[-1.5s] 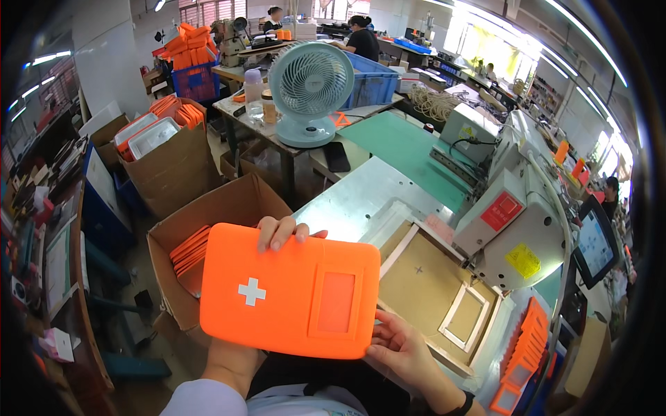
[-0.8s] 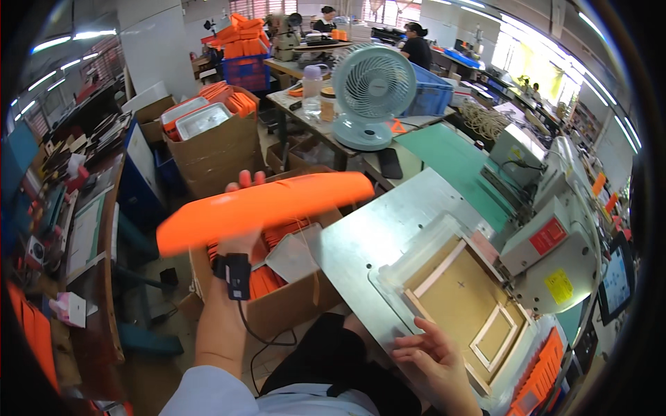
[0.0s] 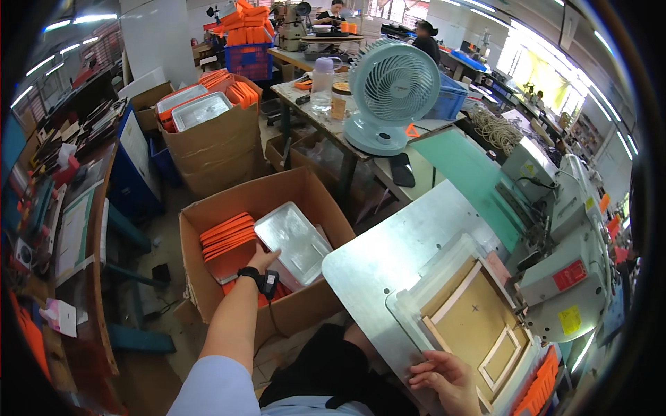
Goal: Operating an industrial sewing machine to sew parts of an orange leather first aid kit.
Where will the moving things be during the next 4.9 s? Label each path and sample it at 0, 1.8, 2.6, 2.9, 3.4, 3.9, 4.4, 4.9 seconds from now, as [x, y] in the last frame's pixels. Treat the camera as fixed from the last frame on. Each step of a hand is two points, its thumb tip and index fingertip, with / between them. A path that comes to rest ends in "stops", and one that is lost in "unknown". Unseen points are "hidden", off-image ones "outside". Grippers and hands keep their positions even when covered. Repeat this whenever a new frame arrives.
orange-framed clear label window: hidden [518, 413] [533, 393] [523, 375] [493, 358] [494, 359] [491, 364] [495, 358]
left hand: [277, 251]/[262, 244] [460, 324]/[480, 311] [467, 359]/[484, 353] [466, 348]/[485, 342] [464, 348]/[487, 345] [470, 359]/[495, 342] [467, 360]/[494, 344] [467, 348]/[484, 358]
right hand: [425, 376]/[422, 354] outside/[532, 408] [527, 409]/[531, 404] [519, 391]/[525, 381] [488, 372]/[489, 367] [487, 371]/[493, 361] [500, 368]/[504, 356] [486, 380]/[499, 361]

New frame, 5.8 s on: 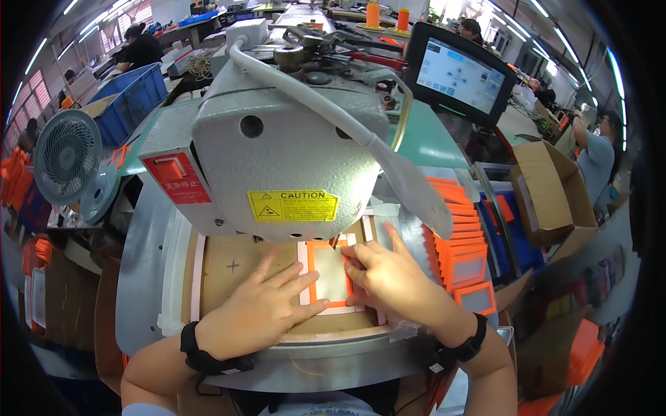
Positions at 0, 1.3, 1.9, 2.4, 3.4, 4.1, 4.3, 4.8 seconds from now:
orange first aid case shell with silver lining: hidden [482, 361] [436, 361] [277, 302] [284, 277] [288, 279] [286, 276] [294, 271]
left hand: [301, 315]/[324, 304] [266, 293]/[301, 282] outside/[323, 415] [208, 343]/[208, 328] [228, 331]/[241, 316] [265, 304]/[271, 261] [265, 312]/[277, 255] [275, 336]/[293, 267]
right hand: [355, 296]/[349, 268] [482, 387]/[487, 383] outside/[492, 407] [390, 333]/[390, 317] [374, 324]/[371, 317] [374, 327]/[372, 319] [374, 329]/[374, 322] [374, 331]/[375, 327]

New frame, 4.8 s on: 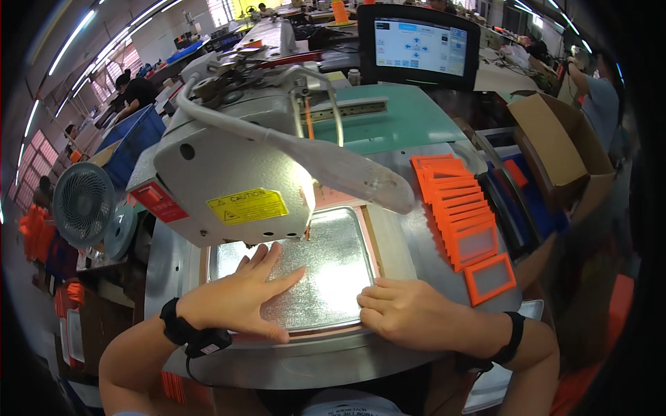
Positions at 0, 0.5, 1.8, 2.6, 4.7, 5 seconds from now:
orange first aid case shell with silver lining: [293, 272] [304, 267] [297, 280] [296, 282] [296, 258] [304, 258]
left hand: [285, 337]/[295, 269] [275, 346]/[287, 278] [301, 338]/[315, 280] [301, 337]/[317, 279] [275, 275]/[282, 243] [285, 276]/[285, 245]
right hand: [380, 322]/[380, 318] [371, 238]/[359, 234] [383, 287]/[365, 225] [384, 293]/[367, 228] [355, 202]/[349, 192] [362, 223]/[366, 204]

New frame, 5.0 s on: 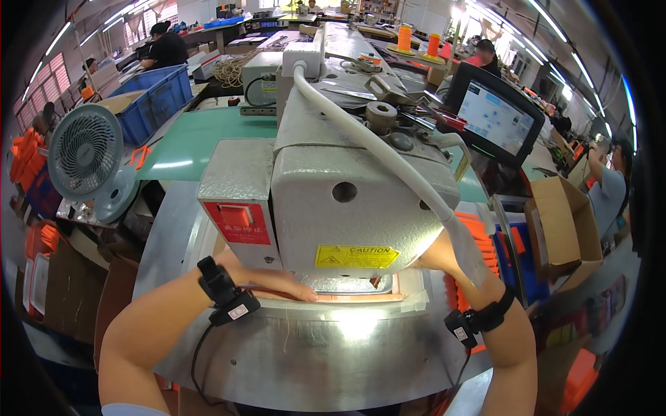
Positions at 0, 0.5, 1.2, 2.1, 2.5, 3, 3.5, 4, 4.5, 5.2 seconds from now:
orange first aid case shell with silver lining: [331, 284] [319, 284] [304, 288] [168, 312] [160, 269] [166, 293] [194, 282] [135, 268] [116, 298] [110, 317]
orange-framed clear label window: hidden hidden hidden hidden hidden hidden hidden hidden [117, 307] [113, 342]
left hand: [316, 302]/[311, 265] [314, 329]/[311, 260] [224, 277]/[221, 238] [171, 363]/[175, 334] [177, 342]/[167, 311] [174, 336]/[168, 308] [206, 324]/[180, 292] [152, 319]/[152, 298] [146, 307]/[175, 287] [144, 311]/[172, 284]
right hand: [394, 263]/[400, 245] [390, 301]/[393, 247] [378, 297]/[389, 279] [315, 355]/[300, 340] [369, 288]/[371, 290] [333, 317]/[324, 305] [384, 260]/[384, 264] [322, 352]/[314, 339] [324, 377]/[312, 376] [324, 375]/[313, 375]

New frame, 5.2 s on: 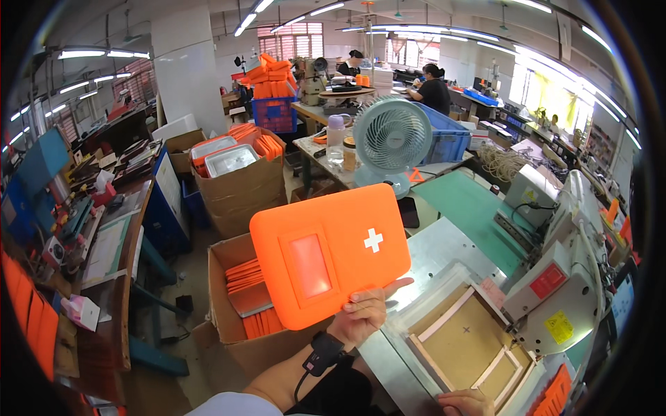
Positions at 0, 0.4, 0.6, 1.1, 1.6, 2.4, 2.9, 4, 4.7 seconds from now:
orange first aid case shell with silver lining: [331, 253] [319, 271] [313, 272] [311, 274] [304, 277] [309, 283] [315, 283] [259, 280] hidden
orange-framed clear label window: [309, 266] [292, 291] [298, 301] [298, 305] [301, 312] [313, 333] [318, 332] hidden hidden
left hand: [371, 276]/[408, 279] [369, 281]/[405, 273] [368, 283]/[403, 269] [364, 281]/[398, 263] [353, 274]/[392, 255] [332, 245]/[393, 240] [336, 248]/[393, 242] [241, 277]/[236, 274] [288, 239]/[288, 223]
right hand: [448, 406]/[444, 401] [447, 407]/[443, 401] [447, 407]/[442, 402] [447, 405]/[443, 400] [447, 404]/[443, 399] [444, 405]/[441, 400] [445, 405]/[442, 399] [446, 406]/[442, 400] outside

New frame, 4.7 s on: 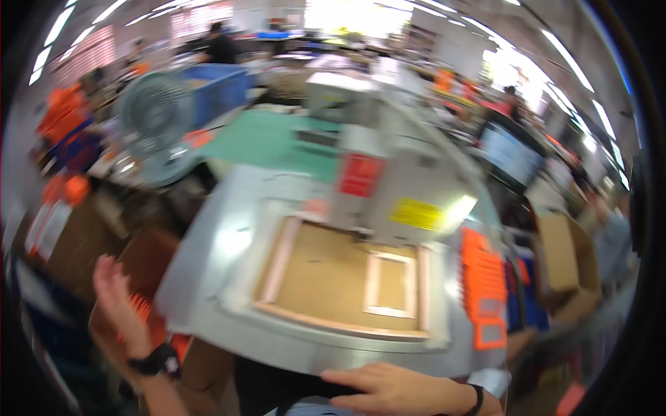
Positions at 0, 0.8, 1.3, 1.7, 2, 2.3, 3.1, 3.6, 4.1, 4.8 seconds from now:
orange-framed clear label window: [490, 334] [492, 336] [490, 335] [492, 333] [489, 332] [489, 334] [400, 275] stops
left hand: [116, 276]/[108, 261] [329, 318]/[353, 287] [282, 267]/[293, 234] [334, 311]/[356, 281] [349, 310]/[368, 279] [344, 303]/[364, 272] [349, 300]/[371, 274] [359, 305]/[381, 279] [357, 302]/[380, 279] [345, 319]/[379, 310]
right hand: [360, 409]/[343, 396] [489, 348]/[494, 325] [490, 346]/[497, 324] [471, 348]/[488, 342] [478, 348]/[487, 346] [483, 346]/[488, 341] [413, 310]/[405, 292] [403, 318]/[398, 299] [415, 288]/[403, 271] [402, 313]/[404, 280]

